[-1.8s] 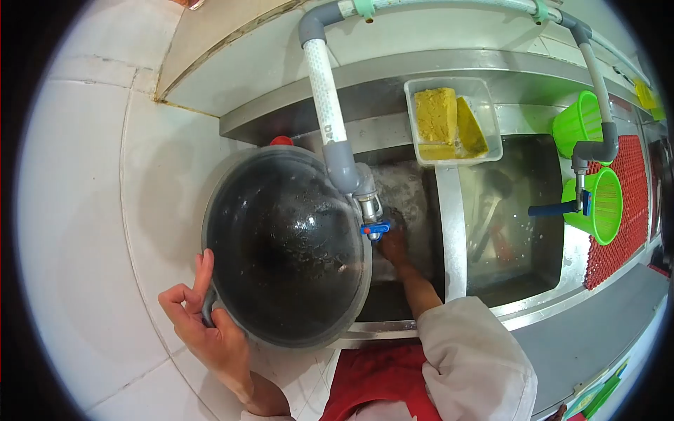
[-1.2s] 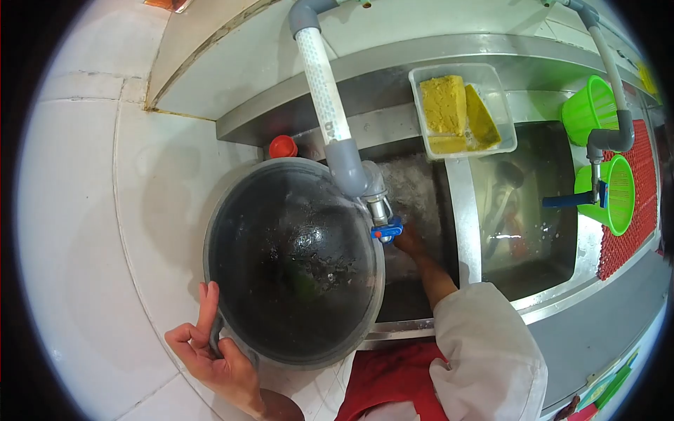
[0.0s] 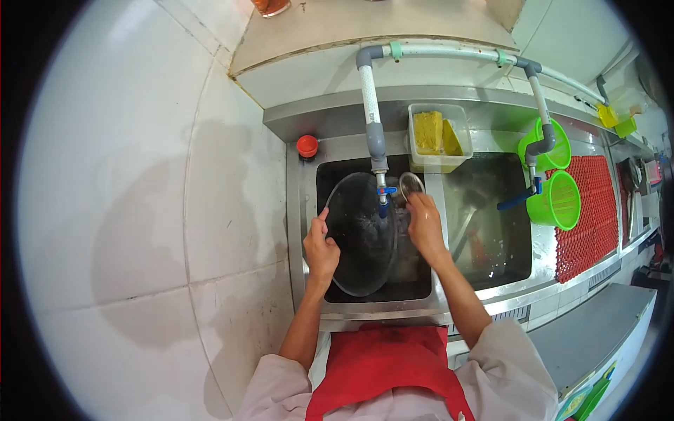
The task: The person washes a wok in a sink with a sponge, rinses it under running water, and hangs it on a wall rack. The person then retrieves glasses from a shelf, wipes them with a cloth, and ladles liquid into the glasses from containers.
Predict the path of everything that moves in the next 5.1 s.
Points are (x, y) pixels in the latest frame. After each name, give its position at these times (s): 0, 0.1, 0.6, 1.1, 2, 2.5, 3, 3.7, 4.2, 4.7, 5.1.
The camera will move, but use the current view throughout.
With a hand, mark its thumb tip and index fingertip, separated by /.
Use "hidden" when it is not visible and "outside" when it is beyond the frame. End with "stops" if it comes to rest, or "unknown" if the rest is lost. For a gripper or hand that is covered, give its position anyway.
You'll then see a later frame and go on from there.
large metal wok: (360, 234) (360, 235) (362, 234) (360, 236) (365, 235) (364, 243) (359, 252) (359, 236) (353, 217) (349, 209) (351, 208)
round metal sink strainer: (412, 187) (398, 169) (363, 148) stops
yellow sponge: (451, 139) (451, 139) (451, 139) (451, 139) (451, 139) (451, 139) (428, 130) (457, 152) (330, 240) (353, 180) (334, 207)
left hand: (324, 239)/(323, 231) (322, 245)/(321, 237) (338, 275)/(328, 257) (344, 281)/(324, 264) (344, 281)/(336, 278) (340, 264)/(346, 264) (341, 241)/(349, 234) (335, 267)/(328, 265) (328, 254)/(321, 241) (329, 248)/(322, 237) (330, 247)/(324, 235)
right hand: (410, 209)/(409, 202) (399, 189)/(396, 181) (391, 192)/(381, 175) (363, 198)/(361, 193) (380, 207)/(390, 191) (378, 187)/(388, 198) (422, 144)/(434, 132) (458, 156)/(457, 124) (331, 236)/(330, 223) (351, 183)/(367, 172) (341, 208)/(348, 195)

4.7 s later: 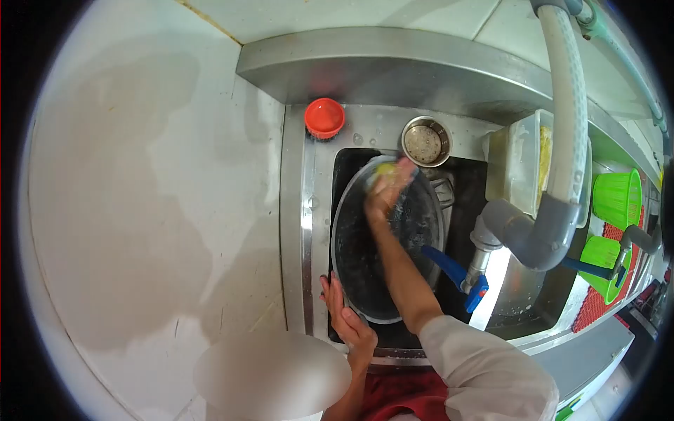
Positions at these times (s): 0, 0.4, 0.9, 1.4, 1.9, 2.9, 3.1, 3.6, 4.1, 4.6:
large metal wok: (383, 239) (388, 239) (389, 244) (390, 248) (386, 254) (398, 250) (398, 249) (398, 246) (394, 242) (390, 243)
yellow sponge: (385, 172) (353, 210) (410, 228) (353, 228) (414, 280) (430, 233) (385, 290) (352, 229) (348, 254) (356, 300)
right hand: (383, 177)/(409, 162) (362, 214)/(374, 193) (372, 241)/(378, 217) (376, 240)/(386, 220) (408, 294)/(410, 273) (424, 249)/(425, 248) (387, 292)/(391, 286) (370, 235)/(375, 231) (357, 250)/(362, 222) (356, 294)/(348, 270)

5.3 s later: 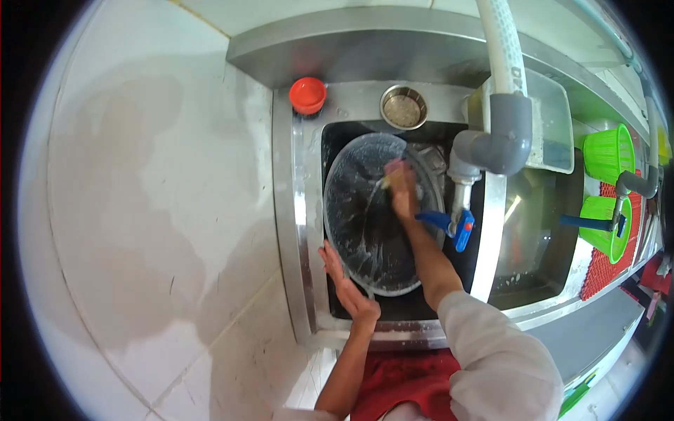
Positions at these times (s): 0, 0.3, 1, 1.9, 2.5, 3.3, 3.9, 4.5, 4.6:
large metal wok: (381, 214) (381, 217) (390, 243) (385, 222) stops
yellow sponge: (392, 177) (420, 168) (542, 133) stops
left hand: (346, 280)/(331, 247) (345, 278)/(330, 246) (356, 298)/(332, 279) (384, 236)/(391, 234) (416, 204)/(419, 197) (391, 199)/(412, 196) (399, 174)/(412, 174) (368, 196)/(382, 184) (364, 207)/(380, 193)
right hand: (395, 190)/(384, 170) (430, 194)/(433, 179) (476, 240)/(498, 219) (393, 194)/(392, 191) (420, 240)/(417, 204) (453, 236)/(429, 236) (446, 222)/(434, 215) (449, 219)/(428, 235) (447, 220)/(430, 235)

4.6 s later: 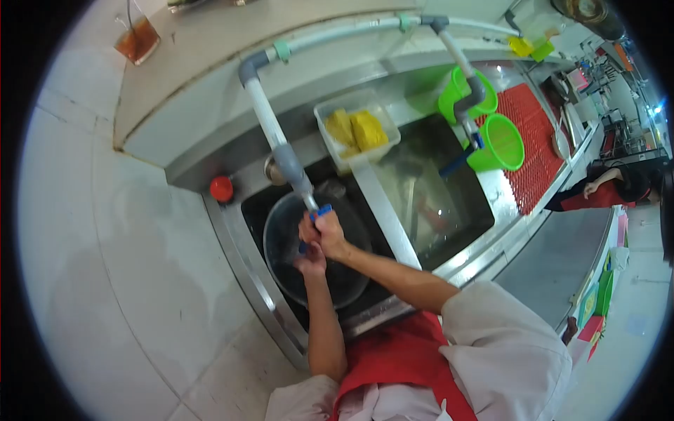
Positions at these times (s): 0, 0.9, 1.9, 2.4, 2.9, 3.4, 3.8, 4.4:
left hand: (296, 247)/(302, 232) (307, 312)/(299, 309) (322, 317)/(304, 301) stops
right hand: (314, 219)/(317, 234) (321, 233)/(325, 205) (291, 231)/(299, 217) (312, 233)/(318, 220) (321, 224)/(327, 206) (318, 242)/(320, 226) (323, 276)/(311, 262) (347, 278)/(340, 261)

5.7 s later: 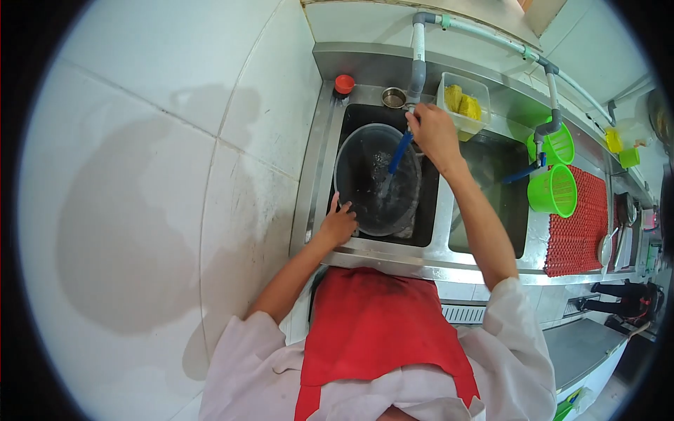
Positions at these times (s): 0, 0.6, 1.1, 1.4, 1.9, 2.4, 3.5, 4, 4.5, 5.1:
large metal wok: (377, 179) (379, 216) (397, 208) (398, 216) (397, 193) (388, 189) (344, 160) (361, 161) (440, 168) hidden
left hand: (349, 232)/(357, 222) (397, 195)/(374, 180) (418, 153)/(378, 159) (396, 172)/(367, 197) (366, 180)/(359, 215) (342, 168)/(348, 200) (238, 267)/(258, 231) (295, 265)/(289, 234) unknown
right hand: (407, 118)/(417, 112) (428, 114)/(432, 134) (488, 199)/(492, 195) (487, 174)/(473, 182) (490, 191)/(491, 193) (473, 151)/(463, 156) (466, 151)/(448, 146) (500, 126)/(481, 131) (615, 201)/(609, 130) unknown

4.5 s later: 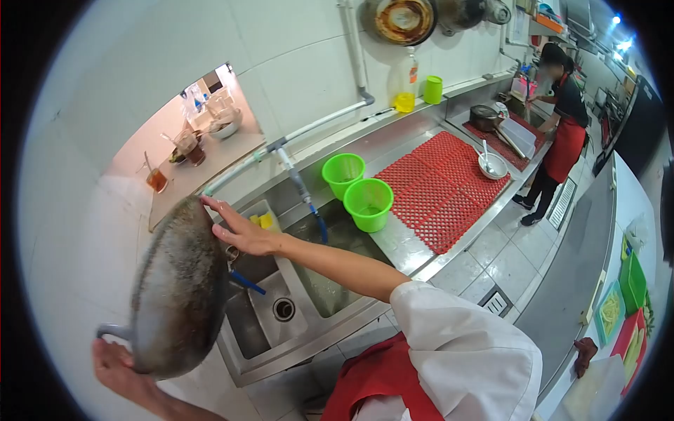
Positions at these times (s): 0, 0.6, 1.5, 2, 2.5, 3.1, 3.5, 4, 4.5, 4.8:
large metal wok: (179, 289) (401, 43) outside outside (446, 12) hidden hidden hidden hidden hidden
dark-handled metal spatula: hidden hidden hidden hidden hidden hidden (345, 290) (327, 264) (300, 244) (285, 230)
left hand: (90, 338)/(108, 346) outside (434, 85)/(420, 84) (448, 101)/(436, 105) (465, 169)/(459, 167) (344, 280)/(337, 283) (355, 290)/(348, 293) (336, 288)/(334, 292) (287, 253)/(285, 256) (266, 228)/(264, 225)
right hand: (213, 228)/(207, 197) (458, 54)/(441, 48) (485, 23)/(477, 18) (479, 23)/(470, 25) (465, 49)/(464, 54) (441, 246)/(440, 245) (396, 262)/(394, 263) (340, 264)/(326, 260) (305, 247)/(298, 246) (293, 237)/(290, 243)

